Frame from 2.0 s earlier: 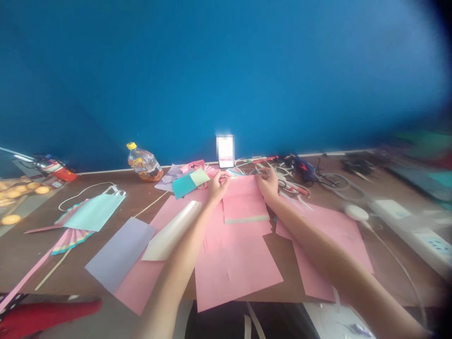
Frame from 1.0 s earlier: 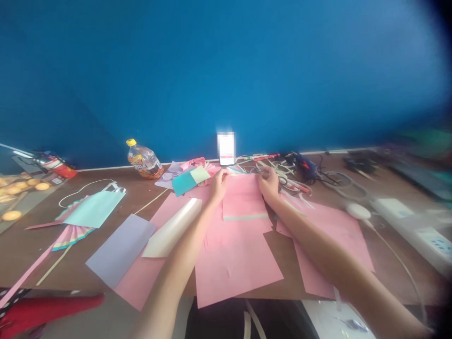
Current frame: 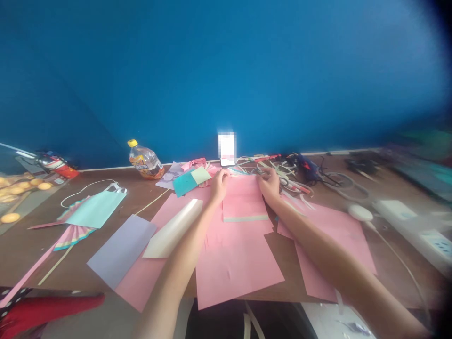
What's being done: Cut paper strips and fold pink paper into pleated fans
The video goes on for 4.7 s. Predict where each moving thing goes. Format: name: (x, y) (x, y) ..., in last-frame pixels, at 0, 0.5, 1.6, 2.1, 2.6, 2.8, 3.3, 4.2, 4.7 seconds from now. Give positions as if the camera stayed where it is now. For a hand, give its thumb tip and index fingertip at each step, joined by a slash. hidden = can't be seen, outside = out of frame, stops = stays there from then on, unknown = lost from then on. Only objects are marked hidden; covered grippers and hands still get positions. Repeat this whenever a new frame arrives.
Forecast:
left hand: (228, 175)/(229, 177) (227, 174)/(229, 177) (232, 179)/(235, 179) (236, 179)/(236, 179) (235, 181)/(237, 181) (234, 182)/(237, 181) (234, 181)/(236, 181) (240, 184)/(245, 182) (248, 186)/(249, 185)
right hand: (258, 176)/(261, 170) (258, 176)/(261, 170) (247, 179)/(246, 181) (248, 179)/(246, 183) (249, 180)/(247, 184) (249, 180)/(247, 184) (249, 180)/(248, 184) (248, 177)/(249, 183) (253, 181)/(255, 183)

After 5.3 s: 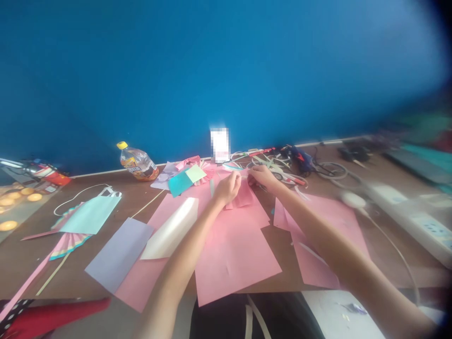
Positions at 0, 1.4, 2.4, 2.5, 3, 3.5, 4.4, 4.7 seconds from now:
left hand: (240, 179)/(242, 178) (232, 173)/(238, 173) (233, 174)/(234, 175) (234, 175)/(234, 175) (233, 176)/(234, 176) (232, 175)/(232, 177) (229, 173)/(228, 175) (227, 172)/(226, 173)
right hand: (248, 172)/(249, 176) (242, 173)/(241, 177) (240, 176)/(241, 181) stops

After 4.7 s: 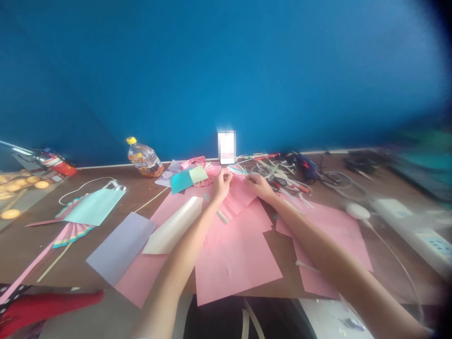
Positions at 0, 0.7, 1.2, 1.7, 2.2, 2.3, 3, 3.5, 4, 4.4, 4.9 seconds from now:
left hand: (232, 174)/(231, 175) (229, 172)/(227, 175) (226, 171)/(225, 174) (225, 170)/(224, 173) (223, 170)/(222, 173) (223, 170)/(222, 173) (220, 169)/(220, 171) (218, 169)/(218, 171) (217, 167)/(215, 170) (225, 170)/(216, 166) (219, 168)/(218, 167)

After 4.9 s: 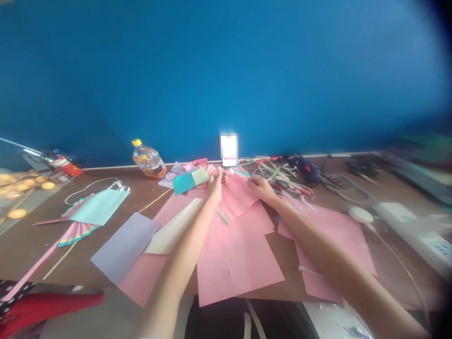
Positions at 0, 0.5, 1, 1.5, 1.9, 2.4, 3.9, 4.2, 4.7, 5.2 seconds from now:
pink paper sheet with teal edge: (237, 196) (233, 192) (232, 196) (240, 205) (241, 200) (241, 200) (237, 201) stops
thin white paper strip: (309, 270) (309, 270) (288, 217) (270, 171) (244, 171) (253, 163) (240, 171) (241, 170) (247, 161) (243, 171)
left hand: (222, 171)/(220, 170) (290, 242)/(281, 231) (296, 268)/(292, 271) (266, 184)/(267, 183) (245, 178)/(245, 181) (243, 179)/(244, 185) (238, 176)/(234, 174) (238, 176)/(238, 177) (243, 180)/(244, 185) (244, 183)/(243, 182)
right hand: (249, 183)/(250, 187) (249, 184)/(250, 186) (249, 183)/(251, 187) (249, 183)/(252, 188) (253, 174)/(249, 178) (252, 176)/(253, 180) (238, 183)/(240, 178) (241, 181)/(244, 175) (247, 176)/(247, 177) (247, 177)/(252, 182)

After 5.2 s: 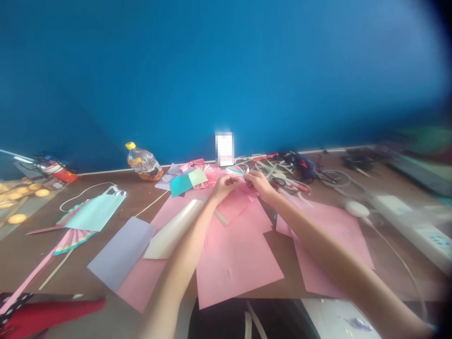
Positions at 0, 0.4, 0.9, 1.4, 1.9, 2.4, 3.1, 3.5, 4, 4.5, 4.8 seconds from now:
right hand: (243, 176)/(248, 180) (240, 178)/(245, 181) (239, 178)/(243, 184) (239, 176)/(237, 183) (240, 176)/(241, 185) (237, 178)/(238, 188) (244, 178)/(240, 181) (240, 180)/(239, 181) (244, 173)/(246, 171) (240, 177)/(239, 180) (243, 173)/(244, 175)

